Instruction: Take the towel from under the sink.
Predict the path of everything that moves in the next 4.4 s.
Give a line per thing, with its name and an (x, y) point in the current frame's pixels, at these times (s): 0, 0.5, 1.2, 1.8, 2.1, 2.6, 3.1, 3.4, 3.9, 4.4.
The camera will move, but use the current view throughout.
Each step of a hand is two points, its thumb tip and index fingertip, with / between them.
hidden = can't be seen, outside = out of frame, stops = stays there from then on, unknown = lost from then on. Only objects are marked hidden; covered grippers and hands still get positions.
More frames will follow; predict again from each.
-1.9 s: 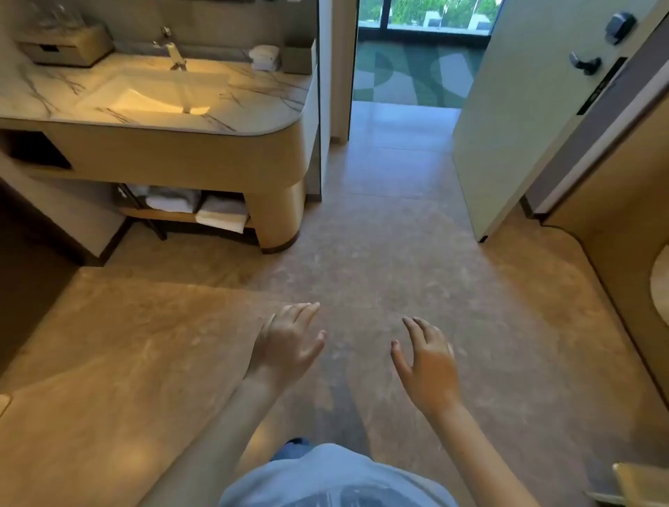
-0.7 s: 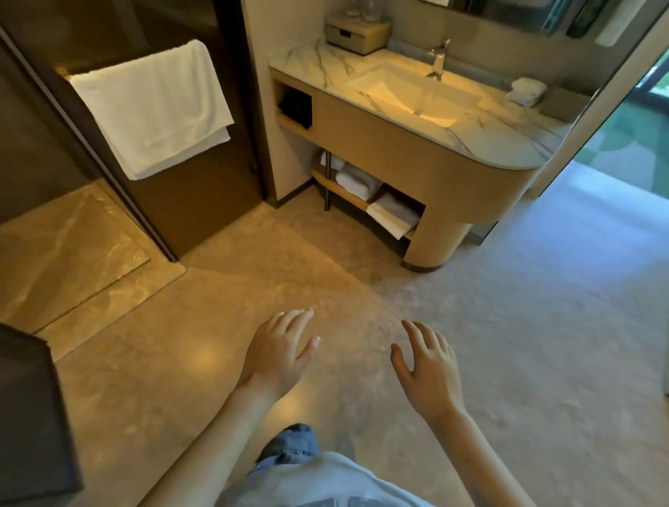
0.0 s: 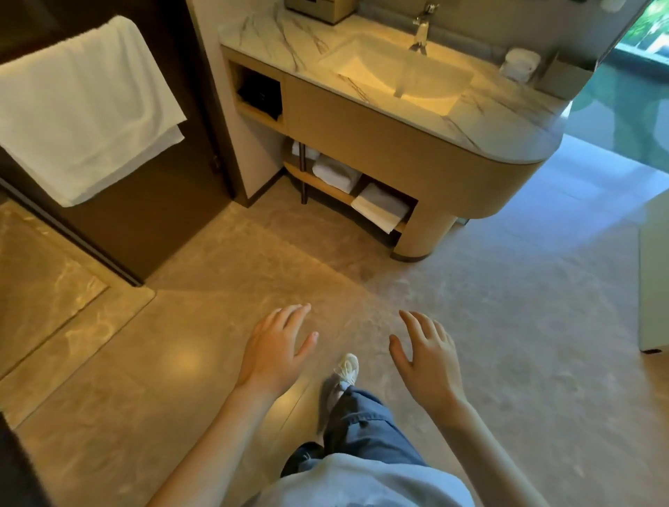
left hand: (314, 330)/(307, 304) (341, 183)/(338, 170) (330, 116)/(336, 113) (347, 173)/(351, 169) (348, 213)/(352, 209) (352, 238)/(357, 232) (358, 211)/(363, 203) (360, 200)/(362, 194) (360, 203)/(363, 198) (355, 211)/(357, 203)
right hand: (394, 336)/(403, 315) (399, 197)/(408, 189) (367, 131)/(380, 130) (368, 179)/(377, 178) (362, 219)/(370, 218) (362, 241)/(369, 239) (380, 221)/(387, 215) (387, 215)/(393, 210) (389, 220)/(394, 216) (385, 226)/(389, 223)

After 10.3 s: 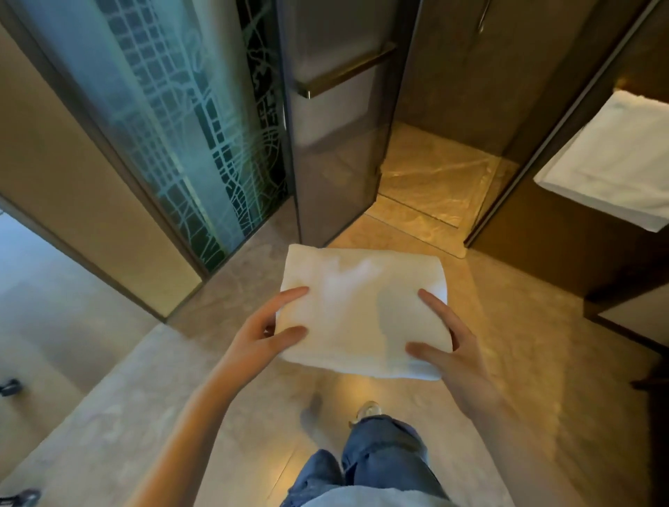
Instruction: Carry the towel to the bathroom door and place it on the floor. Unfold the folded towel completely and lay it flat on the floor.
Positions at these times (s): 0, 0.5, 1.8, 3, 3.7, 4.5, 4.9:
white towel with label: (363, 310) (392, 201) (473, 118) (438, 208) (412, 262) stops
left hand: (306, 327)/(308, 290) (348, 203)/(353, 175) (444, 110)/(447, 100) (416, 207)/(421, 196) (397, 261)/(401, 252) (410, 233)/(410, 231) (422, 212)/(424, 205)
right hand: (408, 346)/(422, 293) (426, 227)/(442, 190) (493, 134)/(509, 111) (449, 217)/(457, 206) (420, 274)/(426, 266) (437, 242)/(439, 239) (440, 214)/(445, 213)

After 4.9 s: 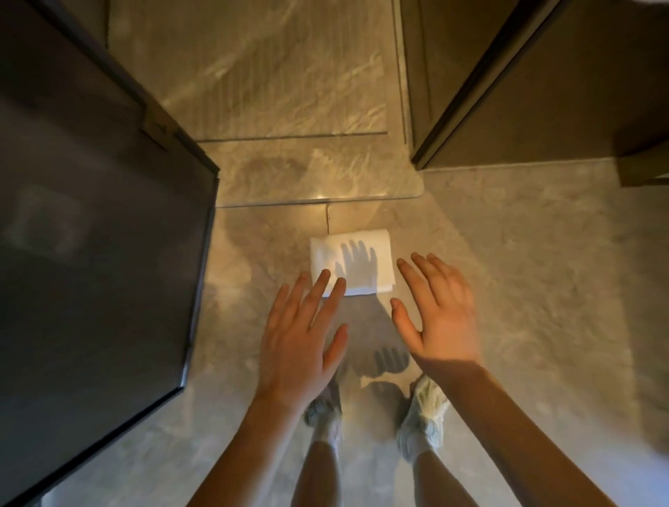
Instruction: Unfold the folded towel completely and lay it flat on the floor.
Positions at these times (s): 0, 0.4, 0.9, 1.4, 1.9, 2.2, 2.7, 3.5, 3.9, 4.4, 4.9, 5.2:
white towel with label: (352, 262) (352, 262) (352, 262) (352, 262) (352, 262) (353, 264) (352, 265) (351, 266) (352, 264) (351, 274) (351, 286) (351, 285)
left hand: (346, 323)/(339, 280) (355, 370)/(352, 340) (358, 358)/(356, 332) (339, 304)/(344, 287) (333, 293)/(340, 273) (333, 293)/(342, 272) (334, 284)/(338, 268) (337, 282)/(340, 273) (327, 288)/(335, 271) (330, 291)/(334, 279) (327, 282)/(327, 271) (325, 280)/(324, 267)
right hand: (399, 296)/(406, 264) (407, 349)/(410, 318) (399, 342)/(401, 321) (366, 292)/(362, 279) (373, 291)/(369, 273) (373, 289)/(368, 271) (373, 274)/(373, 272) (368, 282)/(368, 276) (369, 285)/(367, 271) (378, 285)/(373, 278) (381, 276)/(377, 272) (381, 273)/(377, 268)

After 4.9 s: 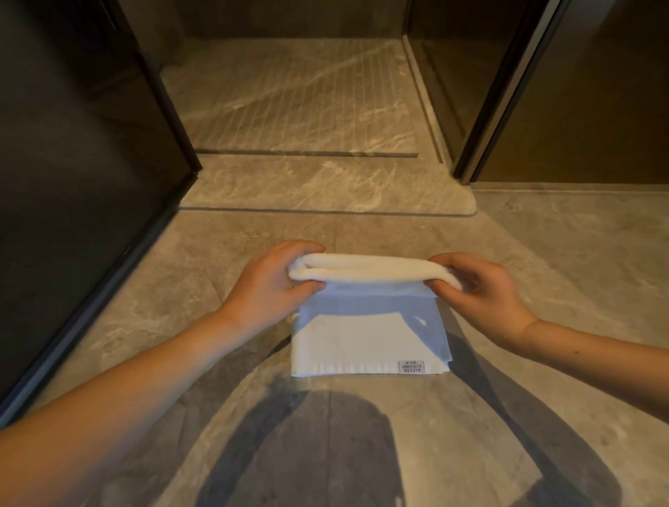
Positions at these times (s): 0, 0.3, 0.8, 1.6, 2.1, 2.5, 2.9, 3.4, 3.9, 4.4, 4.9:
white towel with label: (370, 312) (370, 309) (368, 309) (365, 304) (372, 319) (369, 313) (365, 315) (364, 314) (368, 310) (367, 313) (373, 326)
left hand: (321, 280)/(324, 250) (318, 275)/(318, 243) (333, 263)/(341, 247) (341, 236)/(348, 223) (344, 244)/(349, 232) (329, 220)/(333, 207) (337, 285)/(348, 261) (347, 296)/(349, 267) (347, 311)/(349, 279) (348, 313)/(349, 280) (388, 291)/(402, 274)
right hand: (431, 282)/(424, 267) (431, 272)/(423, 259) (417, 270)/(412, 244) (360, 356)/(335, 334) (364, 380)/(338, 356) (382, 408)/(353, 395) (380, 405)/(350, 386) (373, 385)/(349, 356) (377, 346)/(376, 307) (377, 349)/(376, 308) (429, 330)/(439, 301)

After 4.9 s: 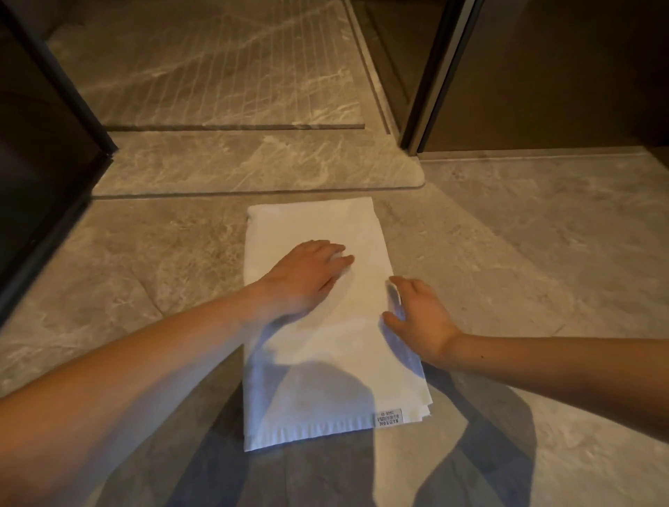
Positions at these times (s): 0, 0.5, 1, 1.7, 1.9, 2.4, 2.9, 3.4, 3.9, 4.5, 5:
white towel with label: (326, 312) (327, 314) (324, 314) (325, 315) (323, 314) (321, 319) (315, 321) (316, 323) (304, 331) (241, 336) (240, 302)
left hand: (339, 274)/(352, 254) (359, 270)/(398, 263) (360, 271)/(369, 253) (375, 252)/(371, 256) (364, 264)/(368, 253) (347, 248)/(352, 234) (317, 246)/(313, 228) (311, 252)/(309, 229) (262, 246)/(260, 221) (98, 236)/(94, 210) (62, 278)/(62, 254)
right hand: (383, 309)/(391, 278) (390, 325)/(393, 304) (392, 324)/(397, 310) (387, 318)/(380, 314) (383, 316)/(372, 311) (366, 307)/(348, 297) (325, 305)/(311, 297) (309, 313)/(297, 277) (264, 325)/(235, 273) (84, 334)/(60, 271) (45, 365)/(31, 313)

